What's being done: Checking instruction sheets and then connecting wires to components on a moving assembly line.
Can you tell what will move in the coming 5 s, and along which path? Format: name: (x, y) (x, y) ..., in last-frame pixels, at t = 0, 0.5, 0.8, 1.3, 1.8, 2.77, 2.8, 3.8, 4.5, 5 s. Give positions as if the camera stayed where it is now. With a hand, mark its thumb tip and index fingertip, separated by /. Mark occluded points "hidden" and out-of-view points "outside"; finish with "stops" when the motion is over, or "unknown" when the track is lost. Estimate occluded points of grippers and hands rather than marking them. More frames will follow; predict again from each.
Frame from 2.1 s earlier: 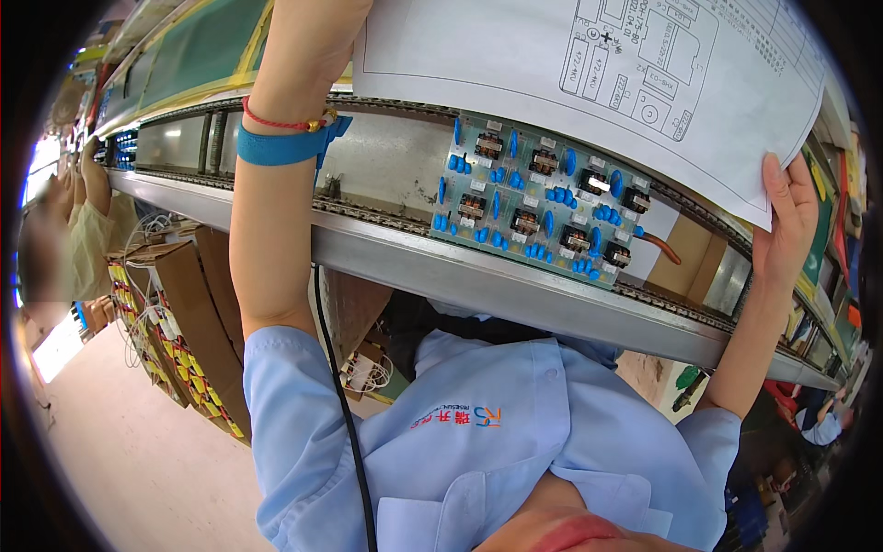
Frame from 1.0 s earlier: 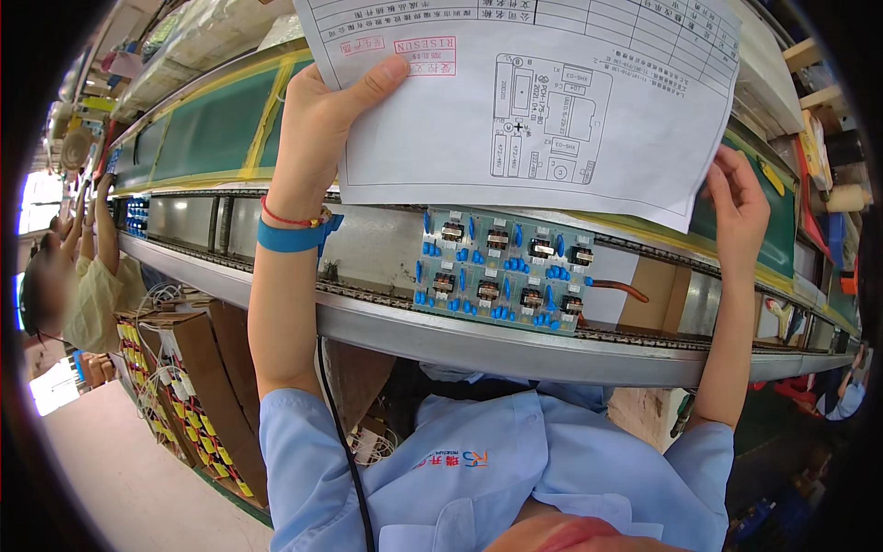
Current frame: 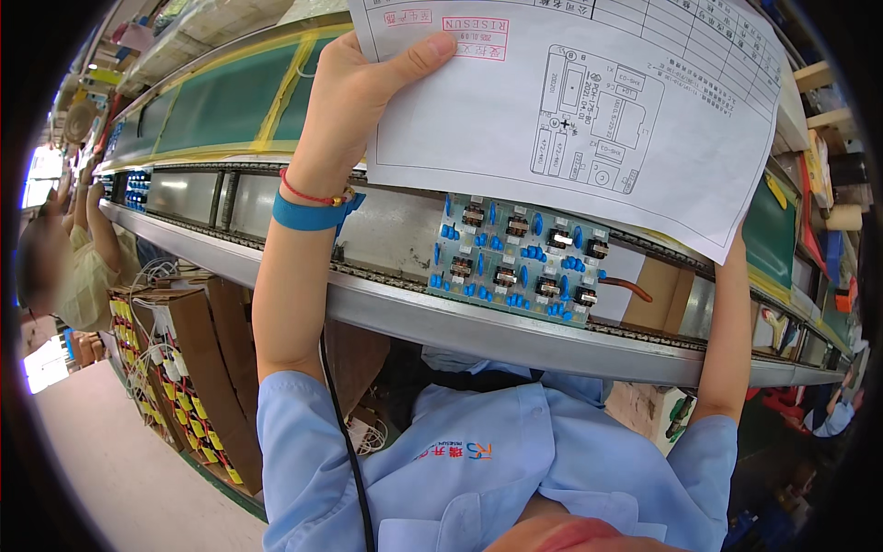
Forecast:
white instruction sheet: (579, 83) (579, 79) (573, 84) (570, 81) (576, 76) (569, 76) (569, 77) (335, 3) (475, 20) (475, 42)
left hand: (449, 46)/(442, 41) (436, 43)/(433, 34) (438, 44)/(430, 34) (433, 42)/(424, 31) (435, 38)/(426, 29) (427, 42)/(419, 31) (427, 42)/(419, 31) (242, 13)/outside (311, 37)/(323, 30) (321, 50)/(331, 43)
right hand: (711, 170)/(722, 153) (708, 165)/(717, 150) (726, 166)/(727, 151) (749, 186)/(747, 188) (766, 217)/(762, 214) (739, 198)/(736, 197) (738, 198)/(736, 197) (728, 198)/(728, 197) (732, 180)/(733, 174) (723, 178)/(726, 180)

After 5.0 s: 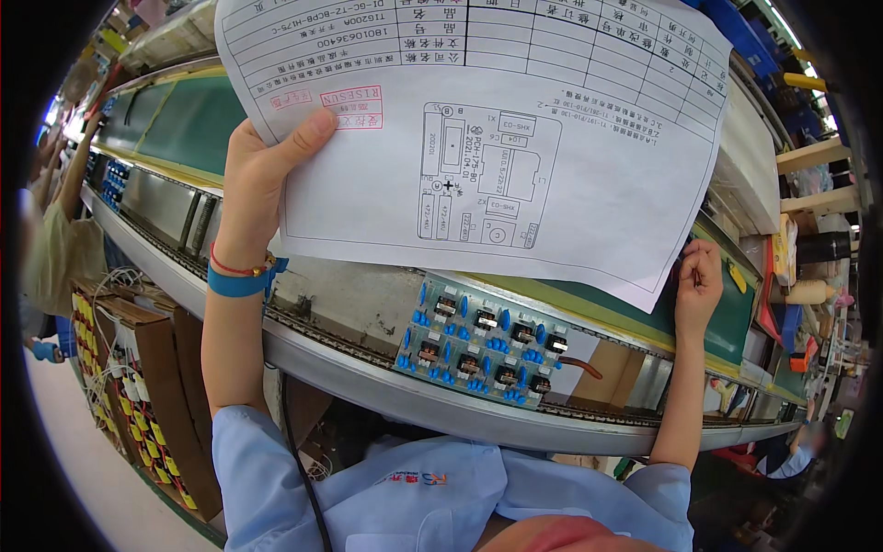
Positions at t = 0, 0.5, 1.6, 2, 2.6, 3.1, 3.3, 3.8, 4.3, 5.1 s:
white instruction sheet: (480, 135) (479, 141) (297, 91) (362, 57) (437, 92) (453, 117) stops
left hand: (325, 115)/(335, 102) (329, 120)/(336, 106) (149, 112)/(159, 89) (220, 91)/(226, 79) (289, 104)/(298, 90) (302, 113)/(308, 98) (299, 115)/(306, 100) unknown
right hand: (687, 271)/(690, 274) (689, 267)/(691, 277) (700, 274)/(708, 285) (695, 271)/(700, 283) (694, 268)/(697, 275) stops

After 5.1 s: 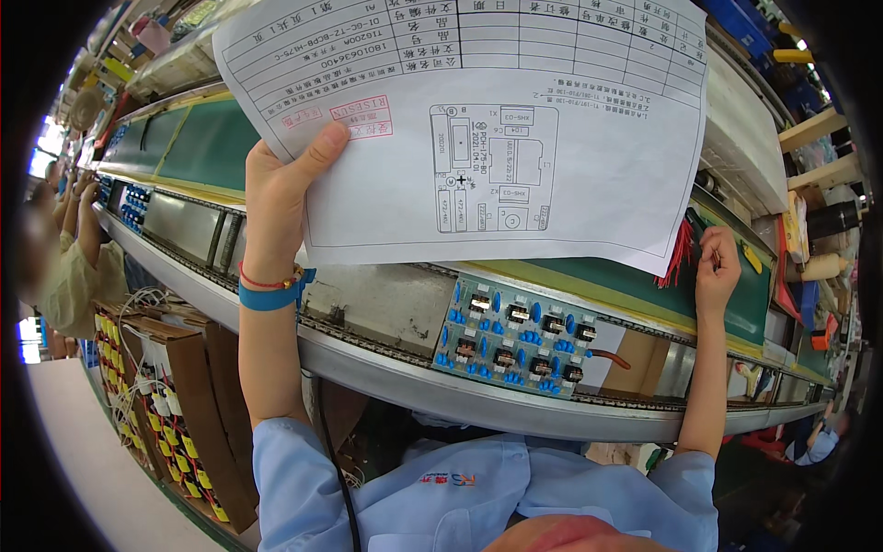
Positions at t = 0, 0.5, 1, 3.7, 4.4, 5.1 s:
white instruction sheet: (476, 127) (481, 126) (471, 183) (260, 206) (295, 179) (322, 188)
black wire with ring terminal: (716, 259) (717, 255) hidden (419, 268) (403, 285) (403, 285)
left hand: (338, 127)/(340, 111) (343, 123)/(348, 110) (274, 120)/(310, 88) (218, 103)/(249, 77) (250, 93)/(280, 63) (272, 96)/(289, 66)
right hand: (706, 258)/(710, 258) (705, 246)/(708, 248) (712, 224)/(713, 220) (464, 277)/(463, 270) (693, 235)/(706, 245) (731, 249)/(728, 241)

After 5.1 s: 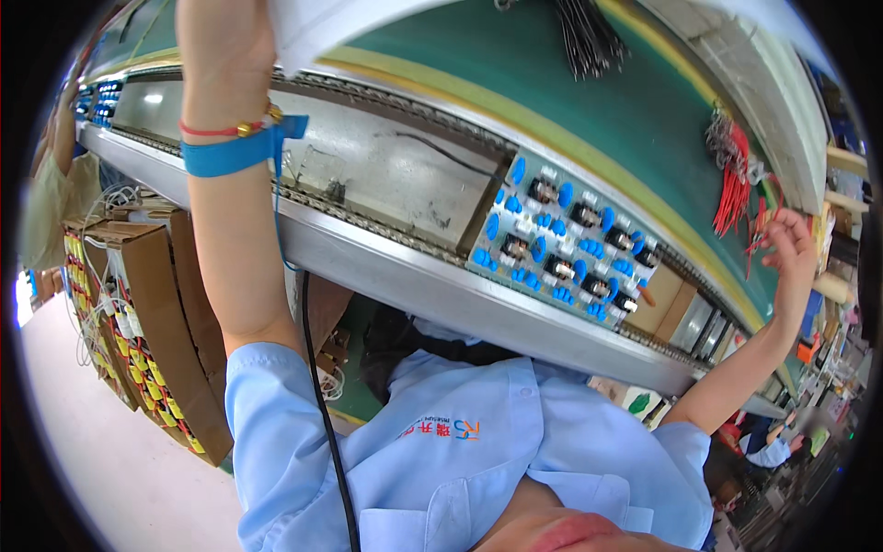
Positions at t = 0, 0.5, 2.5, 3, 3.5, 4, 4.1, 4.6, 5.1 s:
white instruction sheet: (345, 17) outside outside outside outside outside outside outside outside
red wire with ring terminal: (756, 237) (749, 220) hidden hidden hidden hidden hidden hidden hidden
right hand: (778, 224)/(775, 215) (773, 210)/(773, 203) (722, 204)/(725, 185) (724, 200)/(725, 186) (724, 198)/(725, 186) (728, 198)/(731, 187) (731, 197)/(733, 186) (689, 144)/(683, 131) (655, 139)/(667, 102)

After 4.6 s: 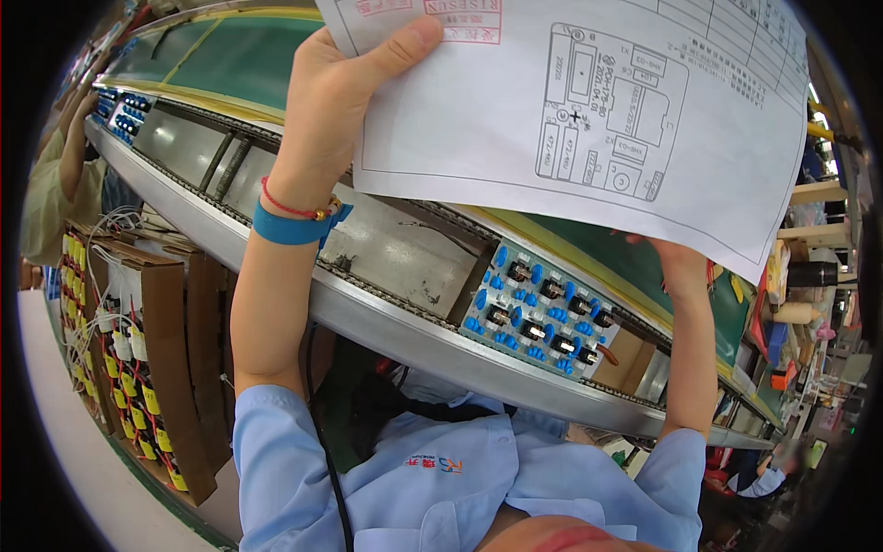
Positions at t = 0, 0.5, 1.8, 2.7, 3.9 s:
white instruction sheet: (586, 83) (594, 79) outside (426, 30) (549, 112)
red wire with ring terminal: hidden hidden (751, 257) (727, 231) (720, 231)
left hand: (427, 29)/(425, 24) (436, 34)/(436, 28) (314, 27)/(321, 19) (334, 43)/(337, 40) (443, 66)/(433, 56)
right hand: (640, 220)/(636, 210) (612, 219)/(624, 187) (718, 263)/(720, 253) (706, 245)/(706, 255) (710, 250)/(709, 260)

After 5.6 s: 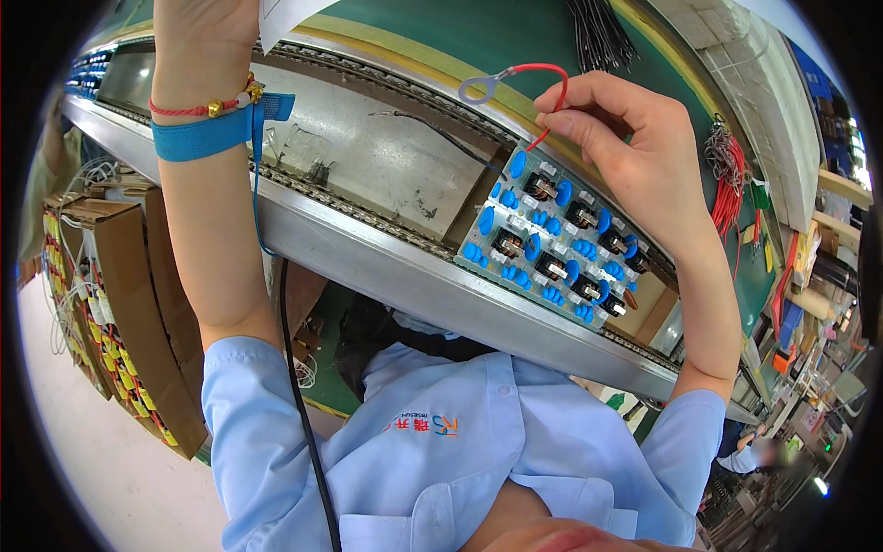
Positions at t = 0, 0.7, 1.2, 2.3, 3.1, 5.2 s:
white instruction sheet: (287, 14) (702, 69) (780, 258) (772, 358) (765, 404) hidden
red wire with ring terminal: (555, 70) (463, 90) stops
right hand: (562, 119)/(552, 105) (841, 290)/(829, 171) (781, 351)/(779, 326) (764, 360)/(769, 356) (750, 397)/(752, 397) (737, 404)/(748, 388)

